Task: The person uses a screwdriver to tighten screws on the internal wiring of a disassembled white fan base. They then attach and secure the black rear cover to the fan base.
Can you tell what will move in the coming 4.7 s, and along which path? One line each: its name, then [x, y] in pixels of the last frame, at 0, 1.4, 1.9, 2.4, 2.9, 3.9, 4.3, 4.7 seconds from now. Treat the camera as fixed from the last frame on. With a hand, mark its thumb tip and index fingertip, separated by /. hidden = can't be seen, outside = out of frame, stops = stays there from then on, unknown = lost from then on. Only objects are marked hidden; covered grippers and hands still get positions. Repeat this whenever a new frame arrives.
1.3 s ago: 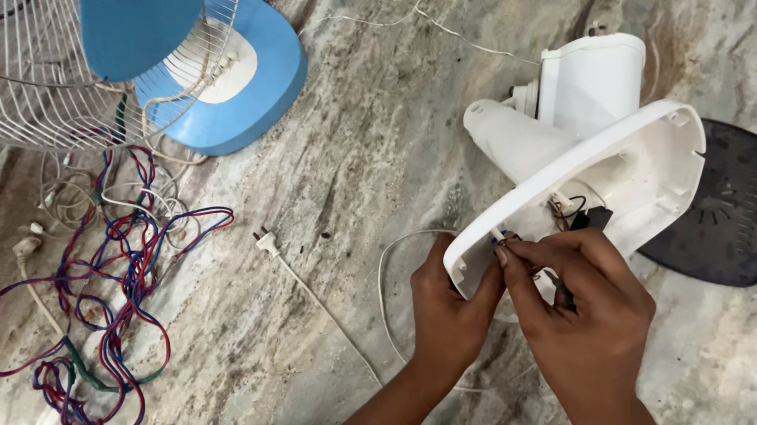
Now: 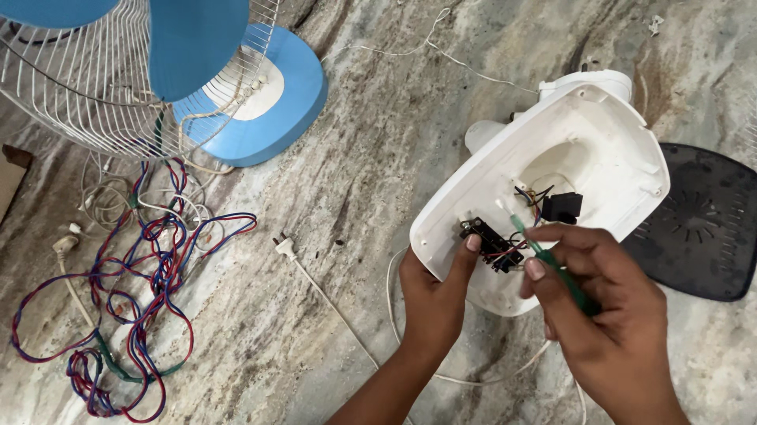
left hand: [474, 239]/[472, 232] [477, 235]/[476, 229] [479, 235]/[476, 227] [483, 238]/[476, 227] [483, 237]/[472, 222] [484, 238]/[473, 223] [488, 241]/[469, 225] [490, 241]/[470, 230]
right hand: [531, 267]/[534, 232] [538, 273]/[550, 242] [535, 274]/[547, 244] [531, 270]/[544, 243] [538, 268]/[549, 244] [535, 277]/[547, 246] [536, 289]/[536, 278] [547, 308]/[538, 279]

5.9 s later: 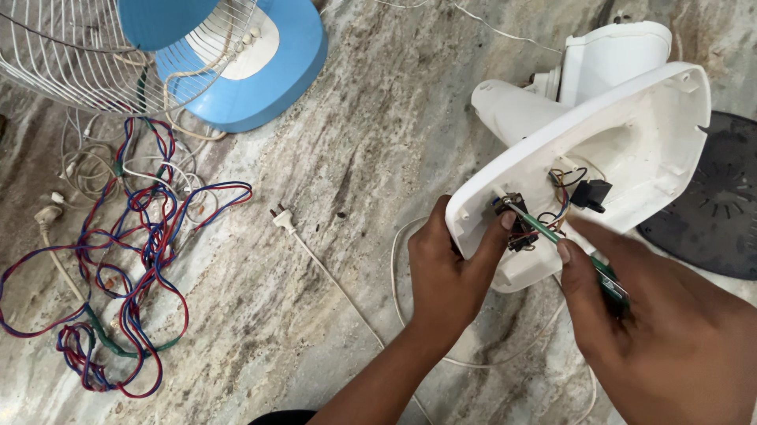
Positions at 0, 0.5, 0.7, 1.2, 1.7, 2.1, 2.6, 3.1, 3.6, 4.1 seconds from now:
white fan base: [580, 172] [578, 182] [576, 187] [585, 188] [582, 187] stops
left hand: [509, 218]/[487, 210] [510, 223]/[480, 206] [511, 226]/[478, 209] [516, 224]/[481, 219] [514, 221]/[479, 214] [511, 222]/[478, 216] stops
right hand: [564, 254]/[587, 215] [553, 250]/[566, 237] [558, 252]/[571, 242] [565, 247]/[579, 240] [562, 252]/[579, 234] stops

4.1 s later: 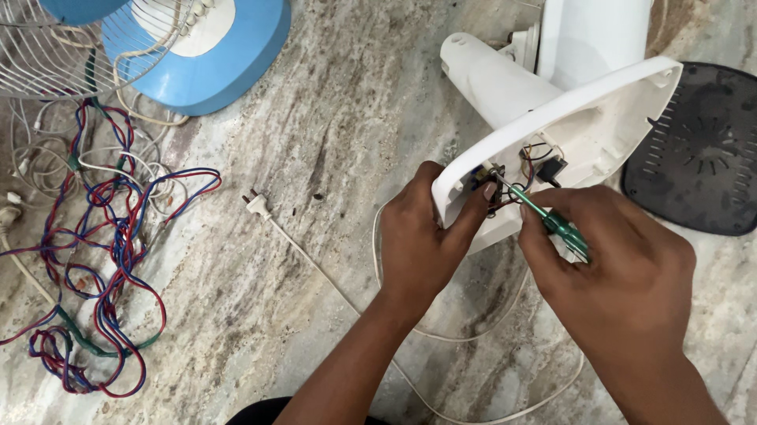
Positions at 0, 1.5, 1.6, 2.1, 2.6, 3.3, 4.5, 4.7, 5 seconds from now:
green screwdriver: [546, 218] [543, 220] [542, 220] [541, 219] [542, 219] [549, 213] [551, 213] [534, 209] [530, 211]
right hand: [530, 215]/[546, 197] [527, 216]/[541, 193] [526, 217]/[540, 194] [526, 215]/[537, 196] [527, 213]/[528, 197] [527, 206]/[532, 192] [529, 210]/[531, 181] [526, 211]/[530, 186] [525, 214]/[526, 188]

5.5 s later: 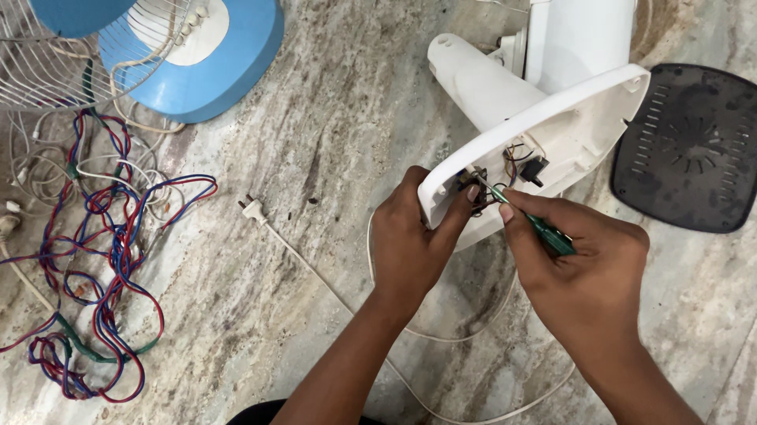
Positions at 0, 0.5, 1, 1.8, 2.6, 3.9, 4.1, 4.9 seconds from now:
green screwdriver: [530, 220] [528, 217] [494, 192] [528, 219] [534, 217] [529, 217] stops
right hand: [511, 211]/[513, 191] [512, 210]/[512, 196] [506, 214]/[504, 189] [512, 215]/[514, 184] [517, 215]/[527, 199] [511, 214]/[509, 200] [510, 214]/[508, 199] [509, 212]/[513, 190]

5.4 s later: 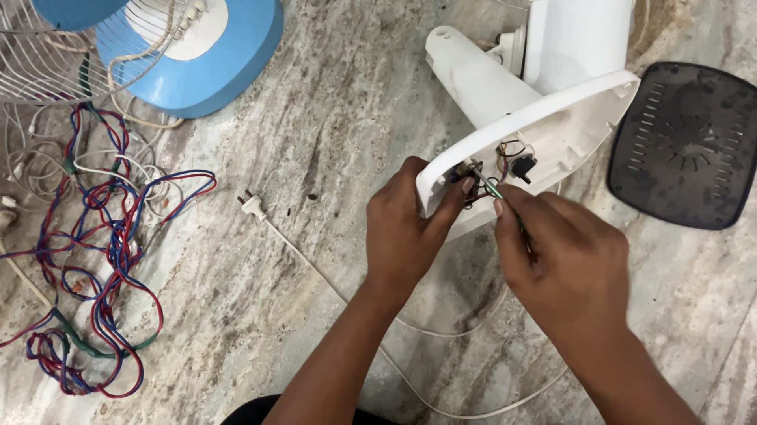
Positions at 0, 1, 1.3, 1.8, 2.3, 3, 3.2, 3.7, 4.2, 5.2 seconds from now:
white fan base: [528, 146] [530, 143] [534, 142] [533, 146] [534, 143] [533, 143] [530, 144] [528, 136] [506, 136] [480, 129]
green screwdriver: [504, 204] [519, 210] [506, 191] [529, 213] [536, 210] [499, 192] [506, 205] [534, 165] [590, 173] outside
left hand: [465, 182]/[438, 180] [467, 182]/[440, 175] [468, 185]/[442, 180] [472, 185]/[446, 183] [474, 185]/[445, 184] [471, 183]/[444, 180] [473, 185]/[445, 183] [466, 173]/[440, 174] [428, 159]/[415, 152] [387, 164]/[420, 153]
right hand: [503, 207]/[505, 189] [504, 212]/[519, 182] [512, 203]/[517, 187] [507, 215]/[511, 196] [517, 209]/[520, 184] [511, 207]/[509, 189] [502, 209]/[504, 196] [548, 183]/[515, 193] [550, 169]/[559, 173] outside

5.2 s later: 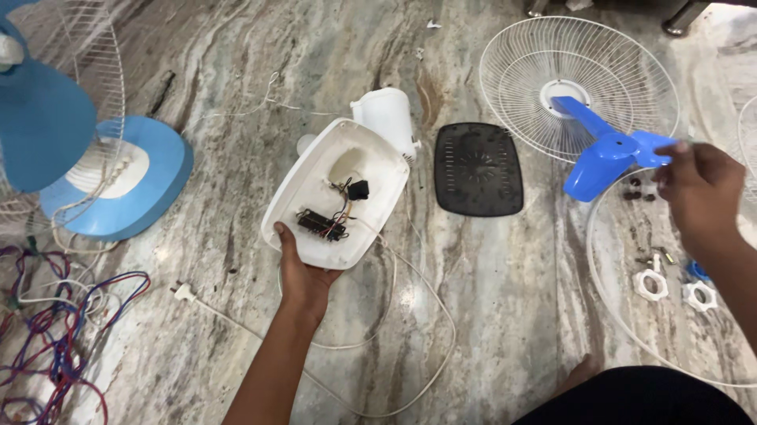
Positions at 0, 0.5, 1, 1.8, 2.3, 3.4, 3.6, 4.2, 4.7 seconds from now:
white fan base: [336, 192] [333, 199] [322, 205] [314, 209] [354, 200] [305, 163] [317, 159] [325, 157] [329, 160]
green screwdriver: [608, 193] [693, 190] [747, 190] [695, 199] [715, 183] [387, 209] [378, 221] [384, 225] [384, 227]
left hand: [277, 226]/[307, 218] [282, 229]/[305, 218] [278, 232]/[298, 220] [284, 234]/[293, 225] [330, 241]/[331, 229] [302, 214]/[305, 210] [310, 214]/[314, 213] [330, 222]/[324, 215] [330, 223]/[327, 219]
right hand: [675, 140]/[655, 157] [676, 197]/[672, 193] [722, 200]/[721, 197] [685, 200]/[691, 199] [665, 173]/[665, 180] [360, 214]/[359, 211] [352, 221]/[352, 213] [355, 225]/[360, 224] [355, 229]/[363, 235]

